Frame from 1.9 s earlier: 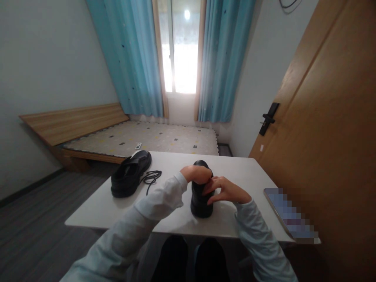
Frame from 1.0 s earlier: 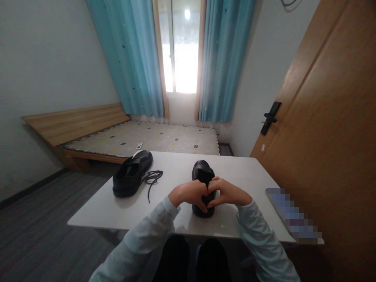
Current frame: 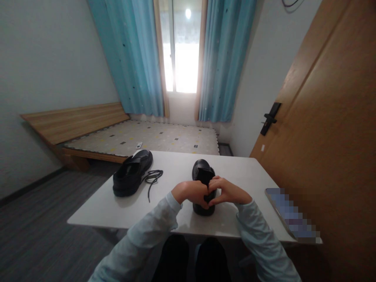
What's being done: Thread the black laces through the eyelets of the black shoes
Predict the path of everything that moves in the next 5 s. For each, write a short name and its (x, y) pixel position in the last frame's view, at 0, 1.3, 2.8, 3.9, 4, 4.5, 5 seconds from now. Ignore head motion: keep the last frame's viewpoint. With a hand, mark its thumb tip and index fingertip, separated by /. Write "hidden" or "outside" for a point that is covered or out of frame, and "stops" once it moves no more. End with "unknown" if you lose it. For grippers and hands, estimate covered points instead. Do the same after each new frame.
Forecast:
black shoelace: (152, 177) (160, 172) (189, 172) (186, 163) (188, 165) (183, 166) (180, 165)
left hand: (207, 209)/(201, 203) (162, 175)/(156, 178) (195, 153)/(196, 154) (169, 153)/(164, 148) (179, 154)/(179, 150) (210, 174)/(213, 168) (201, 161)/(202, 161)
right hand: (208, 208)/(206, 198) (206, 186)/(203, 187) (200, 159)/(202, 160) (224, 151)/(225, 144) (217, 153)/(218, 146) (211, 159)/(212, 152) (210, 154)/(208, 150)

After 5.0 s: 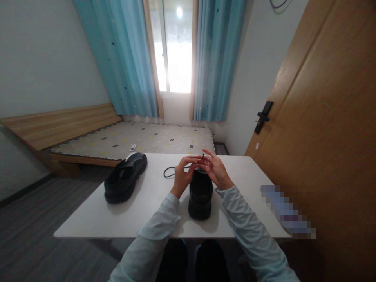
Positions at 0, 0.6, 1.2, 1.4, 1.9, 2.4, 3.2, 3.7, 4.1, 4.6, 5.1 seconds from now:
black shoelace: (175, 170) (183, 172) (183, 177) (183, 177) (184, 177) (184, 177) (173, 171) (175, 170) stops
left hand: (197, 164)/(197, 163) (185, 158)/(184, 159) (186, 169)/(188, 168) (186, 169)/(187, 169) (188, 170)/(189, 169) (191, 169)/(189, 170) (194, 166)/(196, 168) (196, 164)/(200, 165) (197, 165)/(196, 166) (199, 166)/(199, 167) (206, 170)/(206, 170)
right hand: (205, 156)/(203, 151) (190, 169)/(193, 171) (194, 172)/(192, 166) (194, 173)/(192, 170) (193, 173)/(192, 171) (196, 168)/(192, 169) (197, 168)/(194, 170) (204, 159)/(204, 160) (198, 168)/(201, 163) (209, 171)/(208, 166) (212, 171)/(210, 167)

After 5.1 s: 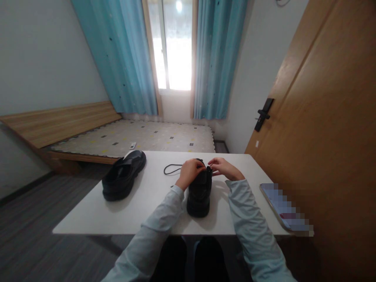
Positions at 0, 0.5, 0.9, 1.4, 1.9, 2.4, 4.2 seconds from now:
black shoelace: (175, 168) (176, 168) (176, 168) (175, 168) (187, 171) (194, 165) (199, 169)
left hand: (205, 168)/(205, 167) (206, 168)/(205, 167) (206, 168)/(205, 167) (202, 162)/(203, 164) (191, 165)/(191, 165) (190, 165)/(194, 161) (158, 156)/(158, 154)
right hand: (211, 168)/(208, 165) (210, 168)/(208, 166) (210, 167)/(209, 168) (207, 170)/(210, 170) (212, 169)/(215, 169) (225, 159)/(229, 160) (300, 161)/(300, 159)

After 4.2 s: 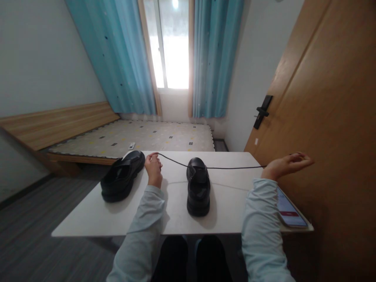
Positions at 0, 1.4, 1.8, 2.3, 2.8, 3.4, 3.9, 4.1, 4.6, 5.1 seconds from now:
black shoelace: (199, 167) (180, 172) (195, 162) (195, 162) (194, 163) (194, 163) (196, 161) (197, 152) (199, 134) (199, 124)
left hand: (157, 156)/(157, 153) (190, 167)/(185, 175) (194, 166)/(190, 174) (190, 161)/(189, 154) (190, 159)/(191, 156) (192, 162)/(191, 162) (195, 151)/(194, 153) (198, 133)/(195, 136) (192, 94)/(189, 101) (205, 74)/(202, 78)
right hand: (300, 157)/(300, 155) (185, 172)/(181, 173) (195, 162)/(195, 160) (197, 159)/(197, 158) (193, 161)/(192, 159) (192, 162)/(195, 159) (194, 163)/(193, 162) (196, 162)/(196, 162) (216, 146)/(209, 157) (191, 168)/(195, 154)

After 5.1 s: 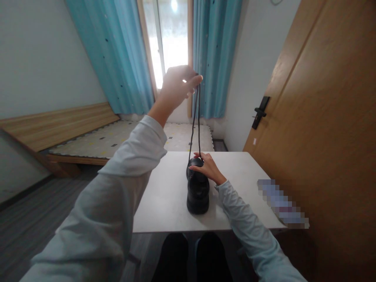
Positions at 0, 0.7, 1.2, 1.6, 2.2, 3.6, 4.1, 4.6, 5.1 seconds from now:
black shoelace: (196, 125) (200, 124) (187, 136) (181, 163) (182, 169) (182, 167) (188, 166) (199, 159) (202, 159)
left hand: (201, 79)/(198, 83) (211, 74)/(209, 81) (182, 101)/(179, 106) (183, 141)/(180, 142) (187, 164)/(187, 164) (177, 163)/(181, 161) (183, 161)/(182, 161) (186, 165)/(191, 165) (194, 171)/(196, 166)
right hand: (190, 167)/(194, 154) (195, 168)/(201, 155) (198, 160)/(205, 148) (197, 161)/(198, 150) (194, 166)/(191, 166) (194, 167)/(193, 169) (203, 158)/(203, 160) (218, 144)/(219, 147) (235, 138)/(232, 142)

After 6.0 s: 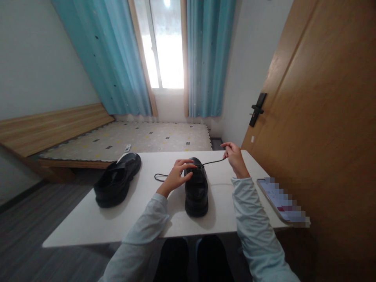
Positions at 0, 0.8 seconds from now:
right hand: (224, 144)/(222, 146) (207, 169)/(207, 169)

